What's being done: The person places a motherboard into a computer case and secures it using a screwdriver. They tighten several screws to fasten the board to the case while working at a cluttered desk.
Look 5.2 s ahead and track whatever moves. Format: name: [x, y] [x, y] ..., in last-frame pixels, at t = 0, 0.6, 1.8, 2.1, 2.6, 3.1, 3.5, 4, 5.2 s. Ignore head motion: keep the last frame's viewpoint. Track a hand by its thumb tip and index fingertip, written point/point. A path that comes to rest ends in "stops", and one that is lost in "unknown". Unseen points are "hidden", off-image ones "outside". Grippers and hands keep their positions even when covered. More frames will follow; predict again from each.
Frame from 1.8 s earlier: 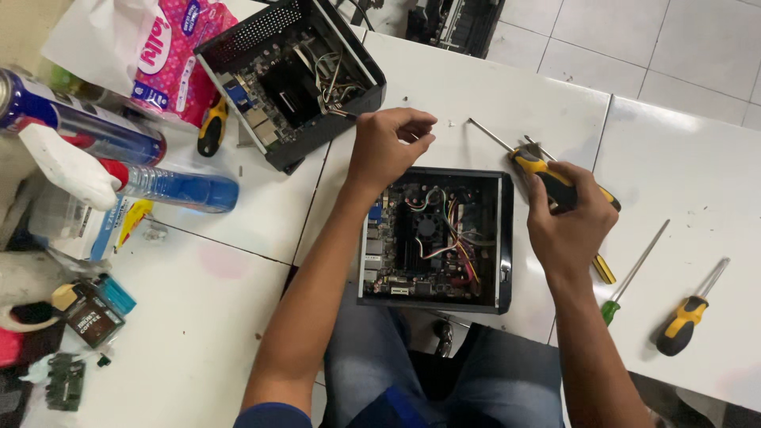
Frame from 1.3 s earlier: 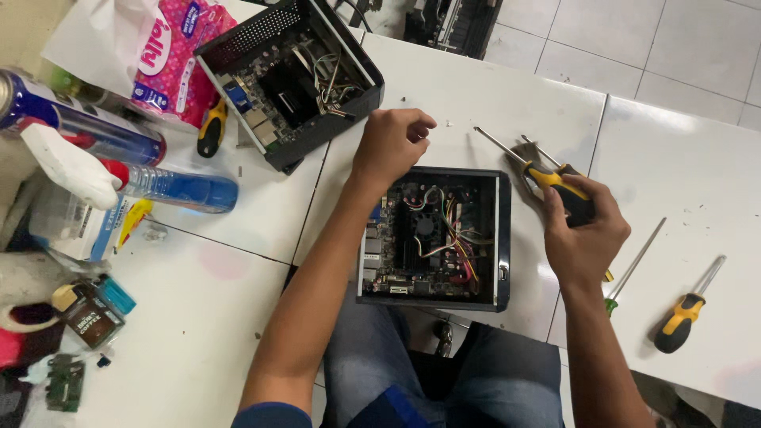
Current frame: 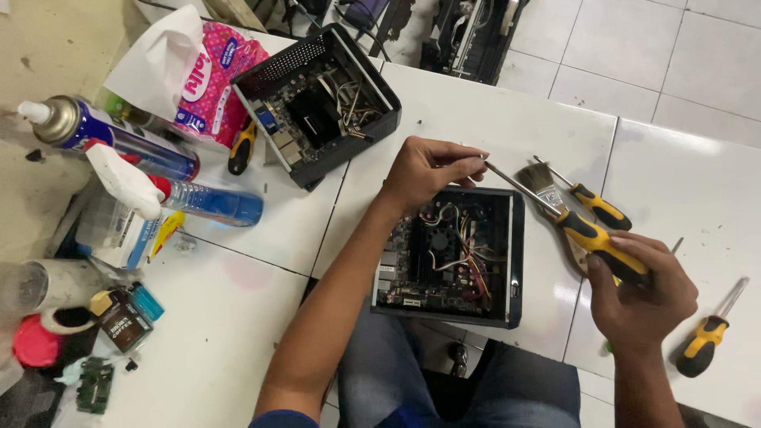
large yellow and black screwdriver: [577, 227] [585, 242] [572, 248] [575, 258] [567, 264] [557, 249] [563, 250] [624, 275] [464, 283]
small metal screw: [484, 160] [477, 180] [460, 196] [458, 202] [457, 216] [488, 204] [494, 205] [519, 260] hidden
left hand: [480, 166]/[486, 156] [473, 189]/[478, 177] [456, 203]/[464, 194] [450, 208]/[461, 199] [458, 225]/[460, 212] [491, 215]/[491, 198] [504, 226]/[503, 199] [447, 316]/[458, 251] [414, 215]/[441, 187]
right hand: [594, 253]/[619, 247] [604, 269]/[633, 256] [588, 275]/[609, 259] [601, 277]/[612, 263] [602, 291]/[605, 265] [586, 260]/[562, 237] [589, 264]/[570, 238] [675, 286]/[664, 269] [477, 302]/[480, 270]

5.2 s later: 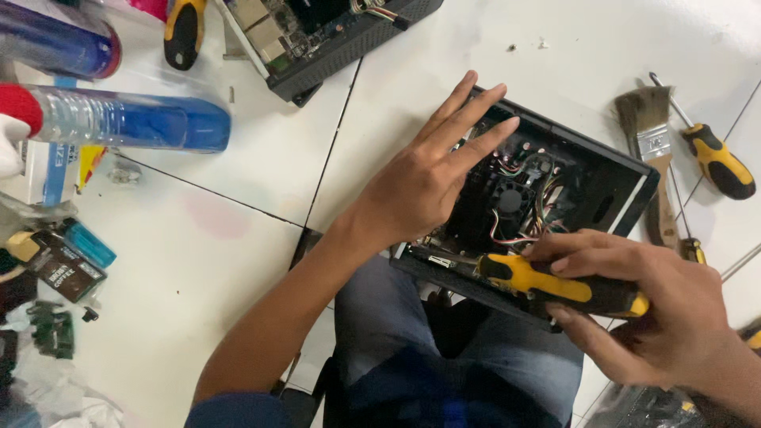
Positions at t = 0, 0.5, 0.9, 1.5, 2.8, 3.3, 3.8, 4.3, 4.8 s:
large yellow and black screwdriver: [533, 279] [514, 275] [501, 278] [443, 298] [425, 100] [489, 113] [466, 113] [455, 127] [461, 113]
open black mini computer case with fan motherboard: [521, 208] [518, 204] [518, 203] [514, 212] [468, 265] [470, 260] [470, 248] stops
left hand: [458, 156]/[513, 120] [457, 155]/[510, 116] [458, 155]/[511, 117] [483, 146]/[526, 96] [457, 339]/[444, 299] [538, 357]/[524, 264] [534, 346]/[516, 258] [535, 352]/[514, 269] [532, 348]/[513, 266]
right hand: [550, 312]/[563, 266] [526, 304]/[534, 269] [519, 313]/[518, 272] [420, 333]/[428, 294] [404, 127]/[439, 92] [477, 154]/[482, 63] [444, 95]/[483, 58] [417, 76]/[447, 53] [432, 62]/[491, 19]

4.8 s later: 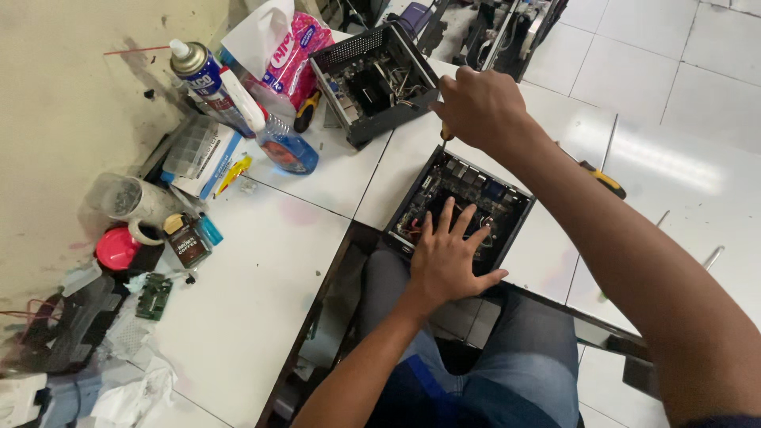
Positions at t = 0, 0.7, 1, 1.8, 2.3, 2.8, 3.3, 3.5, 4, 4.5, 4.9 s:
right hand: [432, 104]/[454, 94] [437, 109]/[456, 103] [434, 118]/[440, 116] [441, 119]/[448, 108] [457, 117]/[452, 105] [476, 136]/[452, 109] [453, 120]/[447, 102] [428, 104]/[443, 85] [451, 134]/[443, 113] [435, 128]/[432, 109] [458, 124]/[453, 116]

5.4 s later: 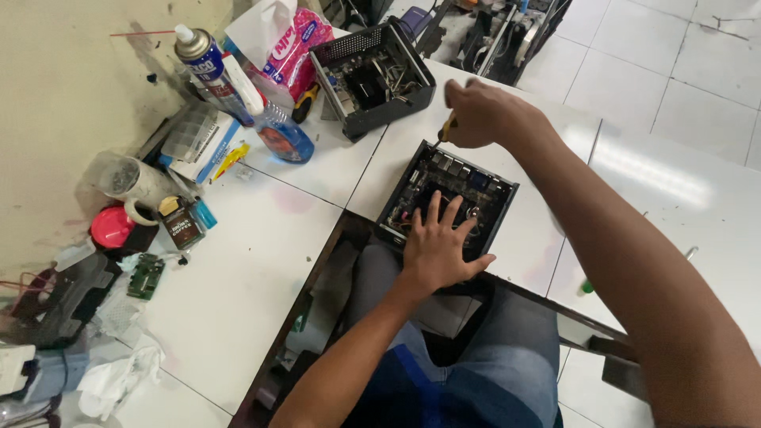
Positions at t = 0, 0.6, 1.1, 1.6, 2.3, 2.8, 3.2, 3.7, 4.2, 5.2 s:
large yellow and black screwdriver: [448, 126] [427, 127] [434, 129] [507, 96] [526, 158] [525, 157] [527, 159] [543, 188] [536, 200] [517, 205]
small metal screw: hidden hidden hidden [457, 129] [467, 124] [472, 122] [467, 121] [457, 120] [447, 131] [435, 139]
left hand: [492, 259]/[474, 221] [492, 262]/[475, 222] [492, 260]/[474, 223] [491, 262]/[471, 228] [451, 131]/[456, 120] [460, 130]/[463, 129] [469, 118]/[470, 116] [443, 137]/[448, 132] [437, 143]/[445, 138] [431, 151]/[433, 151]
right hand: [451, 131]/[450, 109] [433, 127]/[414, 122] [434, 122]/[429, 94] [513, 96]/[524, 81] [520, 172]/[535, 176] [521, 170]/[536, 175] [522, 170]/[539, 171] [561, 204]/[569, 196] [555, 219]/[565, 209] [537, 221]/[538, 206]

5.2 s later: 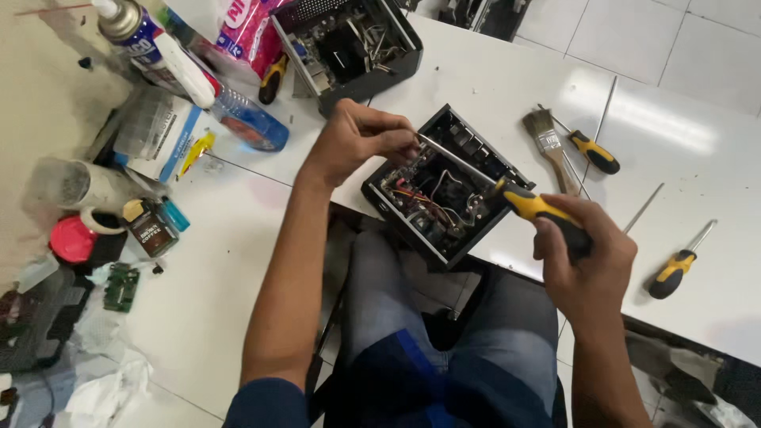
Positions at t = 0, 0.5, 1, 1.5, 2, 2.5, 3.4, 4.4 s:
large yellow and black screwdriver: [520, 200] [499, 211] [504, 202] [512, 195] [526, 190] [483, 161] [431, 162] [402, 167]
open black mini computer case with fan motherboard: [447, 188] [447, 188] [447, 188] [447, 188] [447, 188] [447, 189] [452, 210] [454, 213]
small metal screw: [416, 134] [410, 139] [407, 122] [405, 116] [433, 135] [381, 156] hidden hidden
left hand: [415, 139]/[418, 138] [413, 155]/[416, 146] [415, 146]/[417, 136] [415, 140]/[418, 131] [423, 148]/[423, 137] [477, 262]/[450, 180] [467, 285]/[461, 210] [471, 286]/[459, 232]
right hand: [543, 219]/[544, 200] [522, 228]/[516, 212] [527, 218]/[537, 195] [538, 213]/[535, 194] [558, 206]/[555, 192] [502, 162]/[515, 142] [429, 178]/[433, 154] [393, 185]/[394, 161]

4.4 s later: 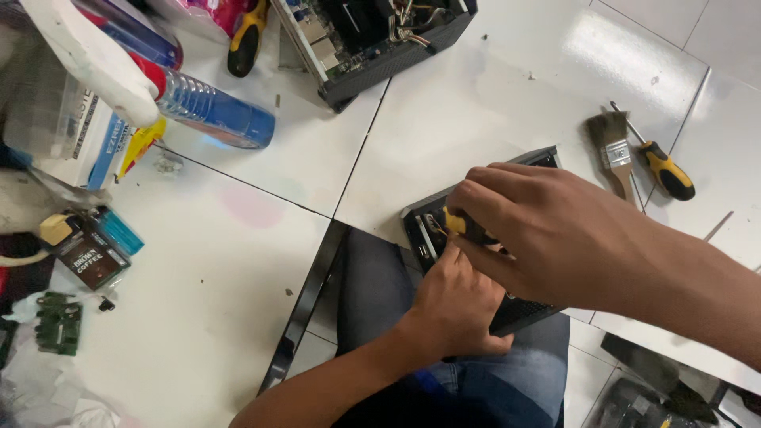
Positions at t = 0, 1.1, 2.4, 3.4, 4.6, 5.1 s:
large yellow and black screwdriver: [464, 224] hidden [513, 148] [510, 126] hidden hidden
left hand: [513, 338]/[500, 266] [513, 336]/[494, 294] [509, 316]/[513, 248] [499, 279]/[506, 242] stops
right hand: [451, 250]/[450, 210] [439, 237]/[440, 214] [504, 124]/[539, 116] [513, 135]/[489, 106] [513, 107]/[543, 130] [518, 164]/[496, 103]

